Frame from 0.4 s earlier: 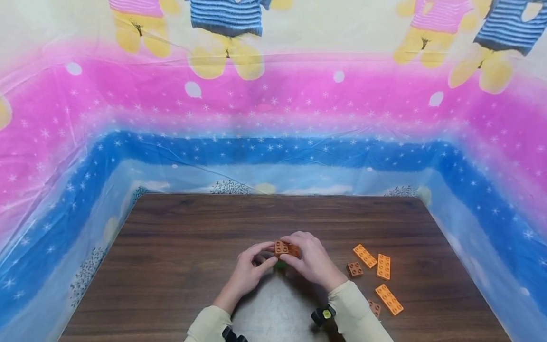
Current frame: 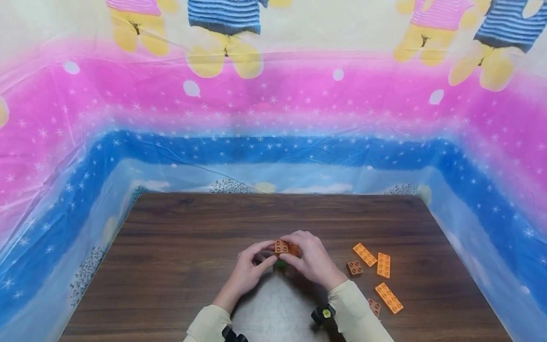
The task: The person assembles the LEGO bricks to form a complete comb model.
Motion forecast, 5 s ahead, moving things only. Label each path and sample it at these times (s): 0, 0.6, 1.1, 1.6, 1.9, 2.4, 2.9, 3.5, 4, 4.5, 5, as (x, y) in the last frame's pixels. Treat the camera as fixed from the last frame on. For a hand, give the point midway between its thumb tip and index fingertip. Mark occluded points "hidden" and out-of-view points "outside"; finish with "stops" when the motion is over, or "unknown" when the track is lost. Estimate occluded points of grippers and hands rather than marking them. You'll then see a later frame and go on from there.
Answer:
right hand: (274, 244) (275, 243) (276, 243) (276, 243) (276, 243) (277, 243) (277, 244) (284, 245) (296, 248) (313, 254) (335, 255)

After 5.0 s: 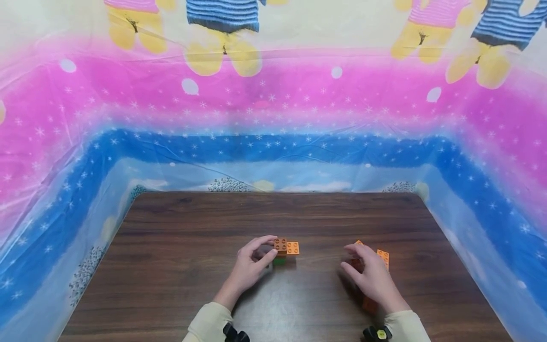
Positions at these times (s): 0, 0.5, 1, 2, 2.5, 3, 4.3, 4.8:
orange 2x4 plate: (388, 294) (388, 294) (388, 294) (388, 291) (388, 287) (384, 278) (328, 245) (313, 240)
right hand: (335, 252) (354, 261) (368, 276) (379, 289) (379, 285) (375, 275) (323, 242) (309, 237)

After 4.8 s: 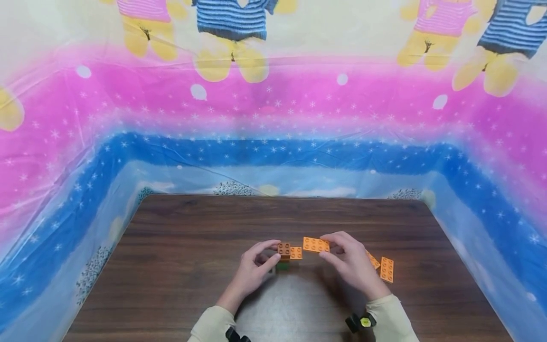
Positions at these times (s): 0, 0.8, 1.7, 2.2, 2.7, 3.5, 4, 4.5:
orange 2x4 plate: (316, 245) (302, 244) (292, 247) stops
right hand: (313, 242) (300, 241) (289, 243) (288, 244) (287, 244) (288, 244) (288, 243) (283, 243)

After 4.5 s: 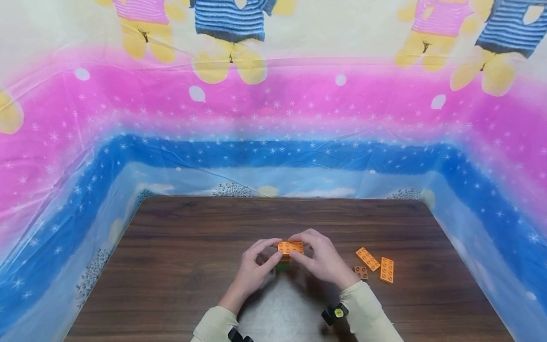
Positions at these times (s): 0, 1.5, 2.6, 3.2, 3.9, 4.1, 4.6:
right hand: (283, 244) (305, 241) (356, 254) (354, 261) (349, 265) stops

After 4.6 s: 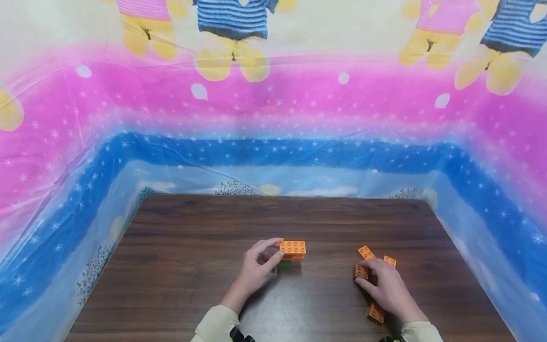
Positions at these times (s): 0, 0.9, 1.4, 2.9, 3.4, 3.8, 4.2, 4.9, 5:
brown 2x2 brick: (361, 272) (354, 257) (344, 250) (312, 237) (302, 238) (296, 240) (291, 242) stops
right hand: (347, 266) (341, 254) (333, 246) (304, 236) (297, 236) (290, 238) (286, 239) (282, 241) (282, 241)

